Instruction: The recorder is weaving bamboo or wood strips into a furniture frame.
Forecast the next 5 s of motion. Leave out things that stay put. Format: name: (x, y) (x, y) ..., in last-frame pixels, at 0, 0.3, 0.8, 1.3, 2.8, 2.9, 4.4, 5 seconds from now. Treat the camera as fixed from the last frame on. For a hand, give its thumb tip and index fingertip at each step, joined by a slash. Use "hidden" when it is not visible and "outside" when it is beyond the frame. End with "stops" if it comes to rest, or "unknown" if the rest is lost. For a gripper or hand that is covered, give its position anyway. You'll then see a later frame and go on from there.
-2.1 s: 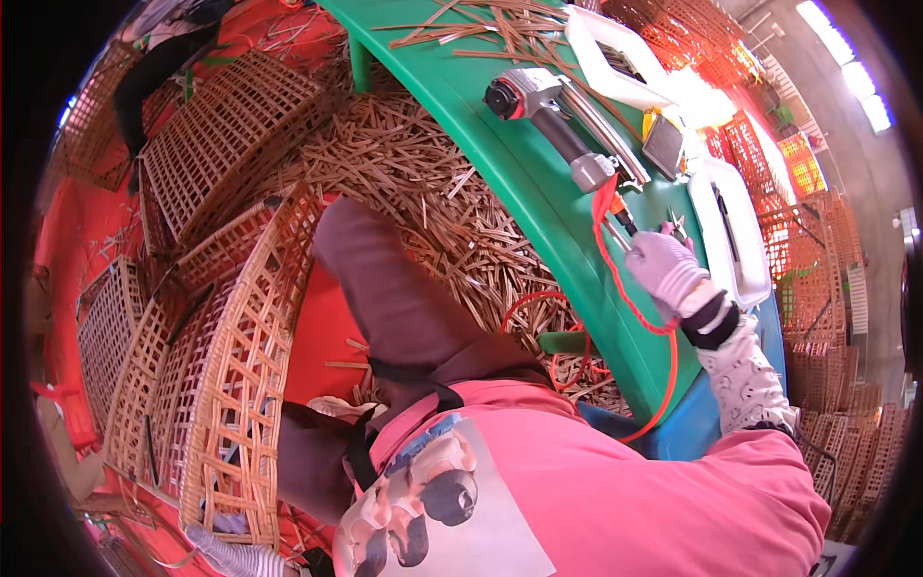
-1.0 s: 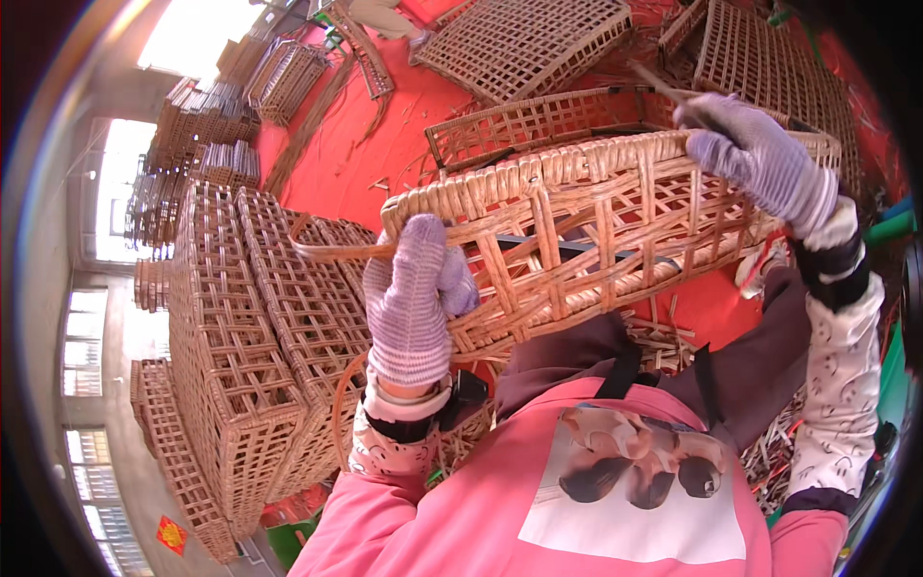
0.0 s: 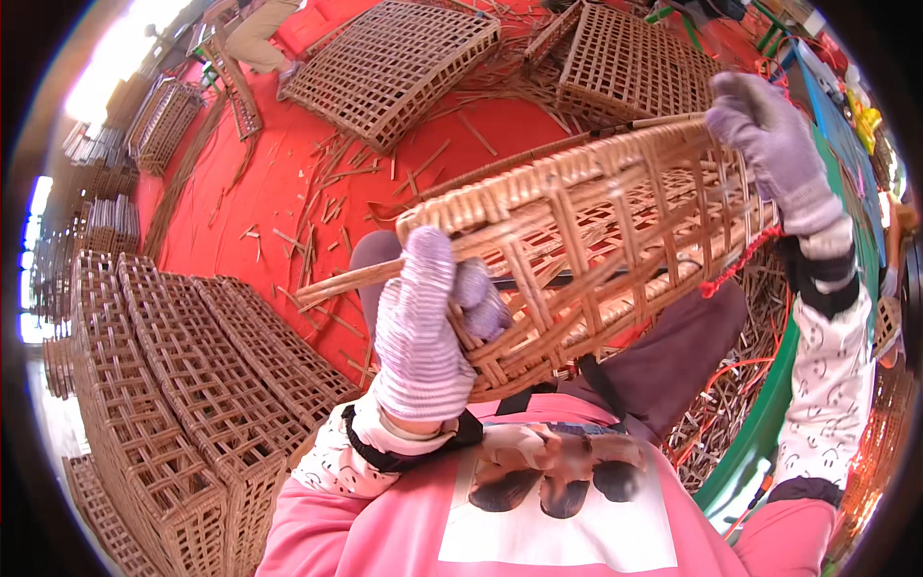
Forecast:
woven wicker basket frame: (591, 245) (571, 160) (531, 70) (509, 62) (567, 92) (562, 97) (518, 97) (498, 91)
metal weaving awl with red cord: (636, 208) (638, 246) (503, 131) (409, 54) (680, 254) (675, 264) (476, 57) (481, 88)
left hand: (425, 235)/(450, 264) (358, 198)/(407, 212) (326, 122)/(354, 143) (313, 95)/(340, 111) (367, 132)/(420, 153) (372, 143)/(423, 166) (310, 160)/(345, 174) (314, 188)/(365, 201)
right hand: (717, 107)/(715, 88) (645, 303)/(633, 291) (538, 185)/(503, 117) (441, 50)/(419, 46) (702, 282)/(674, 229) (698, 289)/(666, 236) (525, 96)/(477, 58) (532, 128)/(499, 93)

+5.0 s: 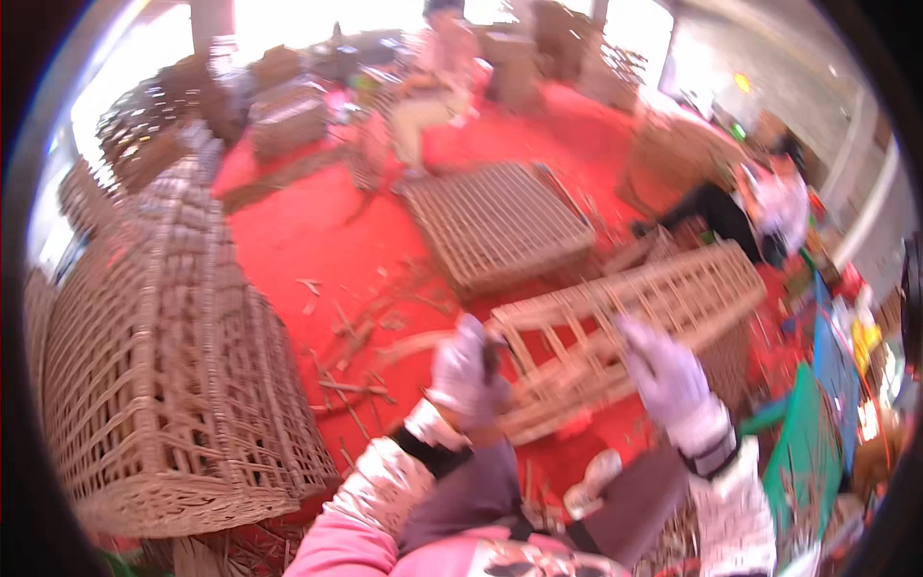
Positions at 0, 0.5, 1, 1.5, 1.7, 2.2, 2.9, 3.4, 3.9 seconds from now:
woven wicker basket frame: (620, 329) (630, 338) (648, 361) (672, 416) (676, 421) (672, 429) (676, 430) (679, 424) (682, 421)
metal weaving awl with red cord: (617, 326) (633, 374) (638, 400) (660, 444) (667, 454) (670, 464) (676, 468) (651, 470) (642, 468)
left hand: (471, 323)/(496, 353) (482, 347)/(510, 386) (569, 359)/(553, 344) (606, 444)/(603, 411) (617, 451)/(600, 426) (614, 464)/(603, 438) (609, 476)/(606, 446) (609, 459)/(602, 434) (608, 455)/(603, 431)
right hand: (634, 363)/(625, 334) (648, 413)/(638, 373) (651, 435)/(647, 399) (677, 478)/(672, 448) (690, 488)/(681, 460) (701, 492)/(685, 470) (721, 499)/(697, 470) (669, 510)/(661, 479) (657, 503)/(651, 477)

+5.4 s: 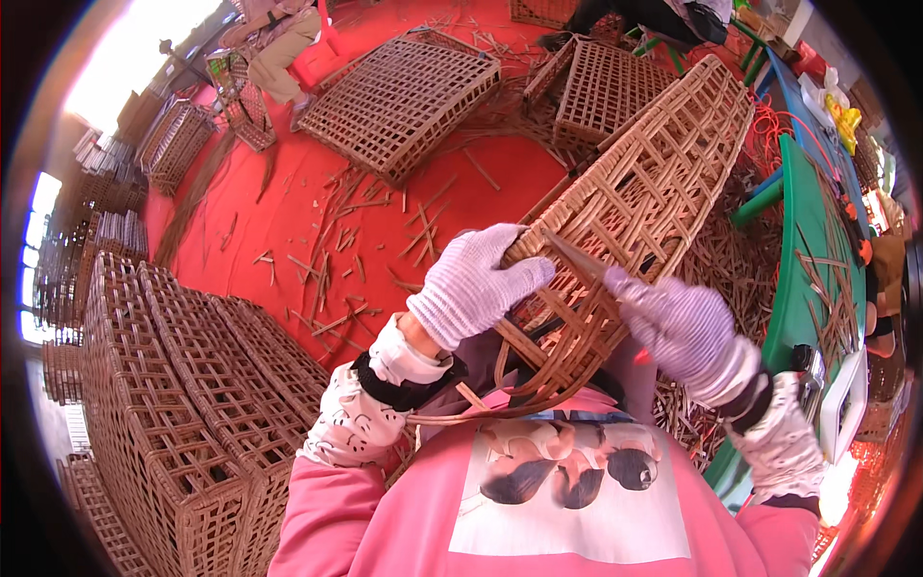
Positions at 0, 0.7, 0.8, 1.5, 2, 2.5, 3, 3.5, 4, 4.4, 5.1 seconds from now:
woven wicker basket frame: (635, 216) (625, 210) (622, 215) (625, 220) (578, 217) (500, 148) (557, 105) (602, 171) (604, 110) (591, 160) (598, 162)
metal weaving awl with red cord: (594, 268) (588, 273) (590, 277) (599, 258) (518, 295) (428, 315) (511, 87) (662, 246) (665, 119) (681, 150) (685, 155)
left hand: (545, 271)/(537, 244) (543, 261)/(538, 241) (545, 262)/(539, 242) (545, 258)/(540, 242) (465, 283)/(467, 258) (380, 322)/(391, 301) (588, 160)/(599, 169) (611, 245)/(606, 224) (585, 133)/(596, 143) (679, 284)/(684, 292) (562, 193)/(592, 160)
right hand: (641, 307)/(614, 273) (612, 318)/(608, 288) (613, 321)/(614, 290) (640, 307)/(607, 268) (558, 348)/(537, 306) (502, 346)/(465, 320) (572, 127)/(548, 97) (652, 257)/(647, 253) (640, 133)/(644, 140) (688, 191)/(675, 160) (707, 180)/(710, 155)

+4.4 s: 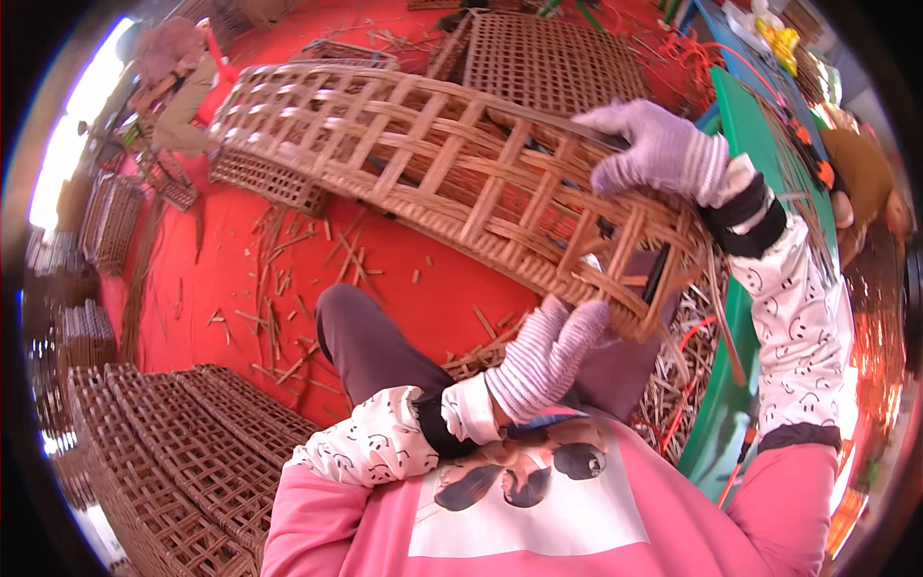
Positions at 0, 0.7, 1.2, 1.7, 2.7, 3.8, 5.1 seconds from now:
woven wicker basket frame: (461, 173) (471, 172) (479, 260) (498, 212) (469, 172) (480, 189) (475, 204)
metal weaving awl with red cord: (577, 127) (583, 131) (739, 186) (682, 351) (628, 285) (680, 206) (741, 245)
left hand: (594, 298)/(607, 297) (441, 217)/(465, 170) (474, 361)/(470, 296) (446, 287)/(439, 251) (538, 240)/(551, 165) (549, 258)/(548, 224) (618, 191)/(623, 179)
right hand: (592, 178)/(572, 139) (617, 155)/(616, 122) (748, 240)/(743, 184) (706, 417)/(708, 371) (613, 334)/(629, 291) (674, 256)/(675, 235) (695, 273)/(698, 259)

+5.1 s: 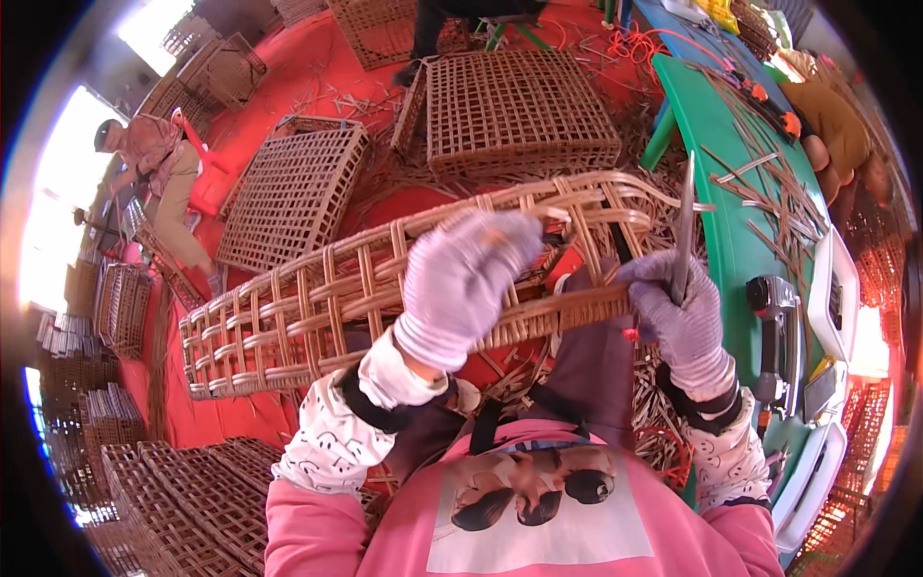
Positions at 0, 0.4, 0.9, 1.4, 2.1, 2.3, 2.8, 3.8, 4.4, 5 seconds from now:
woven wicker basket frame: (411, 281) (441, 366) (459, 356) (465, 350) (433, 324) (428, 329) (412, 319) (388, 287) (392, 295) (403, 295)
metal weaving awl with red cord: (684, 245) (729, 247) (510, 276) (529, 179) (660, 313) (675, 302) (711, 244) (654, 279) (654, 270) (597, 245)
loose brown bamboo strip: (526, 224) hidden hidden hidden (514, 261) (516, 251) (513, 216) (515, 194) (523, 211) (540, 214)
left hand: (526, 240)/(533, 225) (551, 436)/(576, 410) (572, 466)/(580, 442) (558, 452)/(577, 420) (533, 277)/(546, 271) (530, 265)/(549, 263) (514, 215)/(537, 223) (505, 180)/(522, 188) (505, 186)/(528, 197) (511, 204)/(531, 213)
right hand: (640, 286)/(639, 272) (688, 304)/(687, 297) (533, 305)/(530, 311) (536, 221)/(539, 229) (654, 349)/(662, 336) (649, 341)/(655, 312) (663, 284)/(661, 276) (616, 313)/(610, 305) (612, 311)/(615, 271) (581, 283)/(589, 257)

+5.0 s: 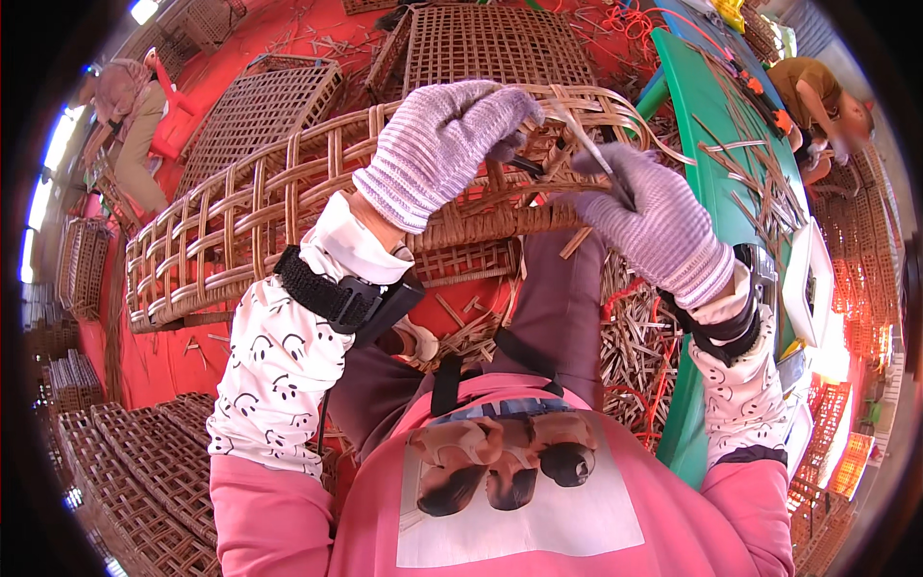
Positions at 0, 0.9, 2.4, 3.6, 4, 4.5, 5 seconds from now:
woven wicker basket frame: (375, 195) (368, 205) (268, 192) (312, 205) (347, 201) (382, 195) (387, 187)
metal weaving awl with red cord: (600, 162) (670, 63) (575, 80) (537, 102) (560, 106) (572, 117) (583, 135)
loose brown bamboo strip: (545, 115) (565, 163) (483, 202) (387, 289) (284, 225) (434, 26) (326, 91)
left hand: (518, 97)/(533, 117) (528, 147)/(534, 141) (383, 241)/(364, 211) (390, 428)/(405, 409) (393, 462)/(420, 438) (475, 131)/(480, 77) (553, 168)/(541, 177)
right hand: (581, 198)/(588, 176) (647, 114)/(620, 121) (564, 130)/(571, 151) (515, 143)/(539, 184) (532, 158)/(559, 188) (546, 170)/(576, 205) (557, 206)/(547, 213)

